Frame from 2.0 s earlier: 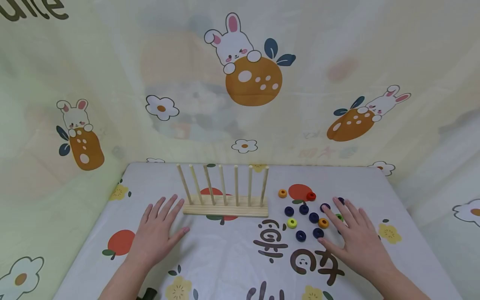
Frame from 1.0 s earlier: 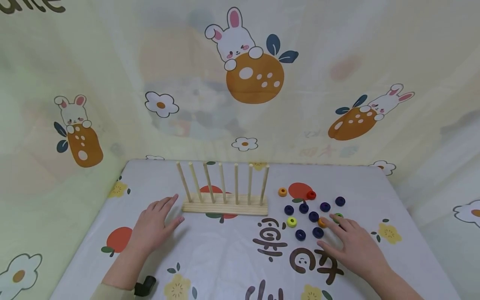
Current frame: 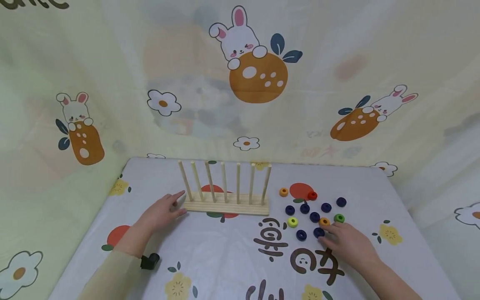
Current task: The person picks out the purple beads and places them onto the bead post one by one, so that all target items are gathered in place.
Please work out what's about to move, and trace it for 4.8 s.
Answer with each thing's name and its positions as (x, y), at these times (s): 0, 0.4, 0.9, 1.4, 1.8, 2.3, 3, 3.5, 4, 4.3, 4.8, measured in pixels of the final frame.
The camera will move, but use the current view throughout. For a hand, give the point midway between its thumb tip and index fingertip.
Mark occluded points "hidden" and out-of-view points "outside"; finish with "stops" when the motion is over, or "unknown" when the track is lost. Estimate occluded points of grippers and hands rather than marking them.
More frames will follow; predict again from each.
purple bead: (319, 232) (319, 232) (319, 232) (319, 231) (318, 226) (312, 220) (305, 210) (297, 198) (292, 185) (285, 176) (274, 165)
right hand: (325, 233) (326, 233) (325, 233) (326, 232) (323, 226) (319, 220) (312, 210) (305, 201) (299, 186) (292, 178) (281, 167)

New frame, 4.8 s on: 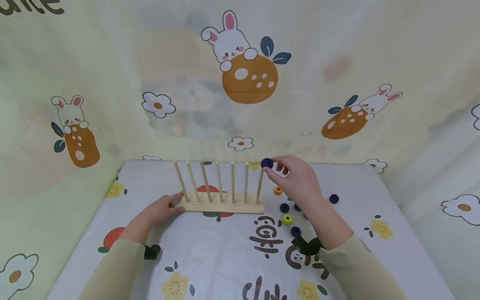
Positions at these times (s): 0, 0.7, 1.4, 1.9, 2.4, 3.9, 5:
purple bead: (267, 163) (263, 163) (263, 165) (257, 201) stops
right hand: (274, 165) (269, 164) (270, 165) (271, 166) (276, 169) (302, 220) (301, 231)

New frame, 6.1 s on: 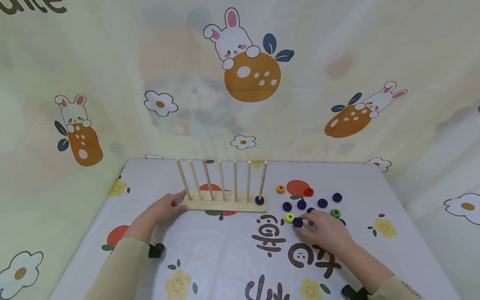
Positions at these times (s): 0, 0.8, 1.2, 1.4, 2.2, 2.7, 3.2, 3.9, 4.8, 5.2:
purple bead: (298, 223) (292, 205) (288, 196) (287, 190) (280, 170) (274, 161) (268, 161) (266, 161) (266, 164) (260, 197)
right hand: (304, 223) (299, 206) (296, 198) (294, 193) (287, 171) (282, 164) (277, 163) (273, 163) (273, 166) (274, 167)

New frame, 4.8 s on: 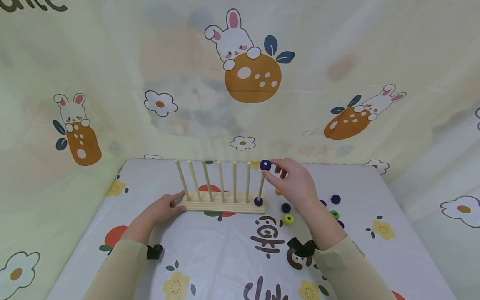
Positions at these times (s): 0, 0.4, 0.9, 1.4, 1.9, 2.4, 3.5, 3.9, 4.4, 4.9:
purple bead: (265, 165) (259, 198) stops
purple bead: (286, 208) (286, 208) (286, 208) (286, 208) (286, 208) (286, 208) (286, 207) (286, 206) (287, 201) (288, 195)
right hand: (273, 167) (273, 168) (277, 172) (284, 182) (290, 192) (293, 203) (292, 207) (292, 206) (294, 201) (295, 197)

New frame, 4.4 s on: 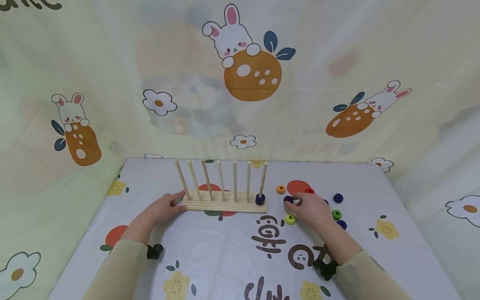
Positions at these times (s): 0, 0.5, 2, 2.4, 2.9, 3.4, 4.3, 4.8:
purple bead: (288, 201) (289, 195) (283, 175) (280, 169) (274, 163) (269, 162) (266, 164) (266, 165)
right hand: (295, 200) (296, 196) (290, 176) (287, 170) (282, 164) (277, 164) (272, 164) (272, 165)

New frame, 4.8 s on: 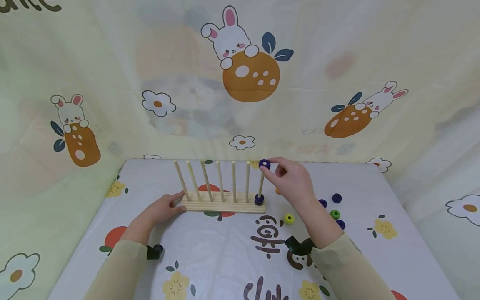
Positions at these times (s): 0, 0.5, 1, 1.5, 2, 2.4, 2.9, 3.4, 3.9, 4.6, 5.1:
purple bead: (265, 165) (259, 194) stops
right hand: (271, 165) (272, 166) (274, 168) (281, 173) (293, 182) (303, 191) (312, 203) (318, 212) (318, 214) (318, 213) (318, 210)

